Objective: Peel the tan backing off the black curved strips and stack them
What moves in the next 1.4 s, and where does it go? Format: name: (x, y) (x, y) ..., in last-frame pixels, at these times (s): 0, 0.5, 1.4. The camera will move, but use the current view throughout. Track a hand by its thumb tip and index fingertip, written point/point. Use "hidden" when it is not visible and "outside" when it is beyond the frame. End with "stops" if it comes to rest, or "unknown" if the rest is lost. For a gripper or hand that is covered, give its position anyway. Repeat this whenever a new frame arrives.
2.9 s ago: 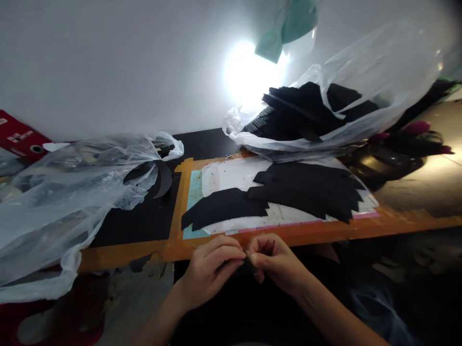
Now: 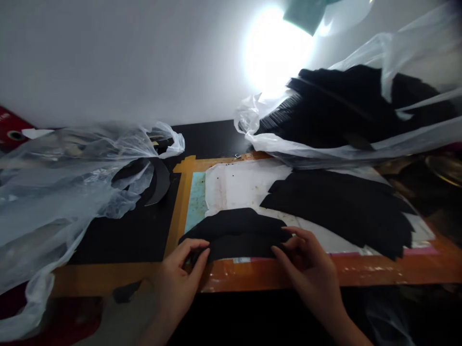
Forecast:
left hand: (207, 249)/(206, 246) (210, 244)/(214, 239) (207, 243)/(216, 236)
right hand: (277, 245)/(283, 230) (274, 234)/(274, 220) (275, 235)/(274, 220)

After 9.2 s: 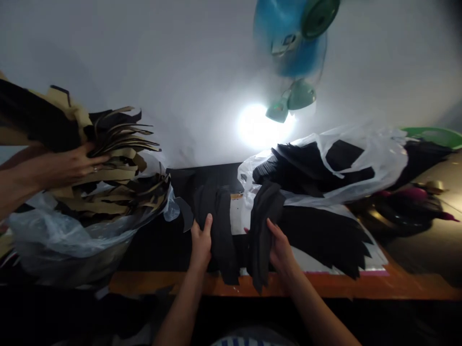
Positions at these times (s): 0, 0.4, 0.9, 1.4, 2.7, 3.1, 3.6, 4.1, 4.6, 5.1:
bundle of black curved strips: (240, 234) (237, 236) (245, 231) (240, 228) (224, 217) (226, 216) (229, 216) (230, 213) (227, 215) (227, 219)
left hand: (211, 212)/(206, 207) (212, 214)/(206, 208) (242, 232)/(232, 215) (235, 254)/(237, 222) (213, 232)/(211, 200) (213, 229)/(204, 197) (215, 232)/(213, 212) (216, 230)/(210, 202) (215, 227)/(208, 196) (214, 229)/(211, 208)
right hand: (261, 219)/(258, 218) (250, 226)/(251, 219) (255, 220)/(251, 212) (249, 241)/(260, 206) (236, 226)/(233, 201) (240, 206)/(237, 203) (241, 200)/(239, 201) (238, 200)/(234, 204) (237, 206)/(232, 206) (240, 206)/(235, 206)

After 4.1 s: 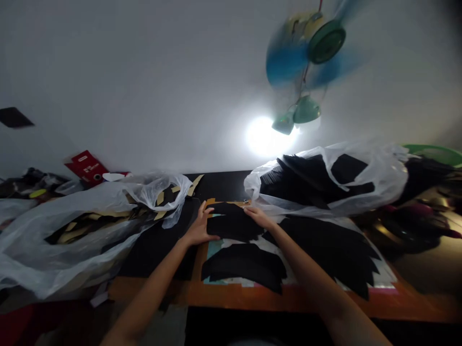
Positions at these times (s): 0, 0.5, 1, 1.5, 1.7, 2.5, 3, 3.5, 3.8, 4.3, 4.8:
bundle of black curved strips: (234, 222) (231, 224) (231, 228) (228, 227) (224, 228) (221, 227) (218, 221) (240, 191) (320, 186) (352, 168) (314, 169)
left hand: (219, 238)/(214, 210) (218, 236)/(213, 204) (218, 237)/(215, 216) (218, 240)/(216, 216) (217, 241)/(214, 213) (215, 237)/(217, 214) (217, 229)/(217, 209) (210, 197)/(208, 190) (241, 205)/(241, 197) (263, 194)/(261, 195) (263, 203)/(274, 196)
right hand: (243, 209)/(238, 213) (242, 215)/(236, 214) (245, 215)/(240, 215) (236, 219)/(233, 212) (230, 230)/(229, 211) (230, 241)/(223, 209) (226, 232)/(221, 206) (257, 216)/(261, 184) (322, 187)/(316, 177) (361, 176)/(367, 152) (320, 156)/(339, 146)

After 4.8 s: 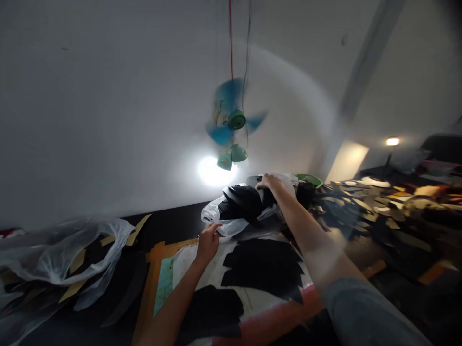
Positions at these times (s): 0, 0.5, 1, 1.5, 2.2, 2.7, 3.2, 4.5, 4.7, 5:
black curved strip: (133, 289) (133, 289) (133, 289) (133, 289) (135, 280) (148, 281) (179, 281) (194, 305) (182, 326) (194, 326)
left hand: (214, 233)/(223, 224) (211, 232)/(214, 221) (210, 227)/(205, 217) (196, 259)/(196, 270) (136, 304)/(124, 289) (140, 311)/(140, 305) (157, 311)/(158, 304) (171, 318)/(176, 300) (205, 331)/(219, 311) (193, 327)/(202, 318)
right hand: (251, 185)/(262, 177) (256, 191)/(261, 176) (271, 194)/(273, 193) (254, 255)/(252, 261) (223, 326)/(213, 314) (225, 318)/(218, 310) (272, 274)/(271, 266) (218, 307)/(219, 313) (209, 322)/(221, 331) (224, 300)/(227, 311)

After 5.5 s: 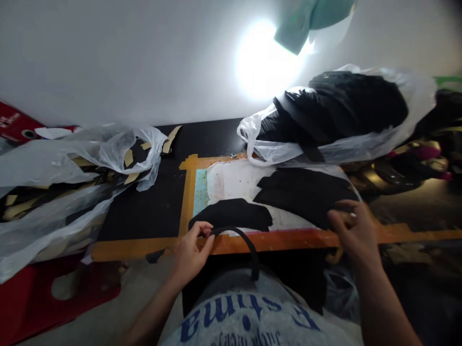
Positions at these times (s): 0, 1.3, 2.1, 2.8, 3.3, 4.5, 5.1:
black curved strip: (242, 236) (227, 218) (219, 212) (228, 210) stops
tan backing paper: hidden (258, 212) (268, 222) (284, 240) (299, 256) (275, 265) (274, 250)
black curved strip: hidden hidden (243, 194) (253, 221) (256, 215) (237, 233) (244, 229)
tan backing paper: hidden hidden hidden hidden hidden (268, 229) (279, 222)
left hand: (211, 235)/(213, 227) (206, 219)/(205, 219) (188, 219)/(190, 215) (239, 229)/(247, 214) (225, 214)/(218, 196) (237, 236)/(251, 231) (221, 234)/(227, 236)

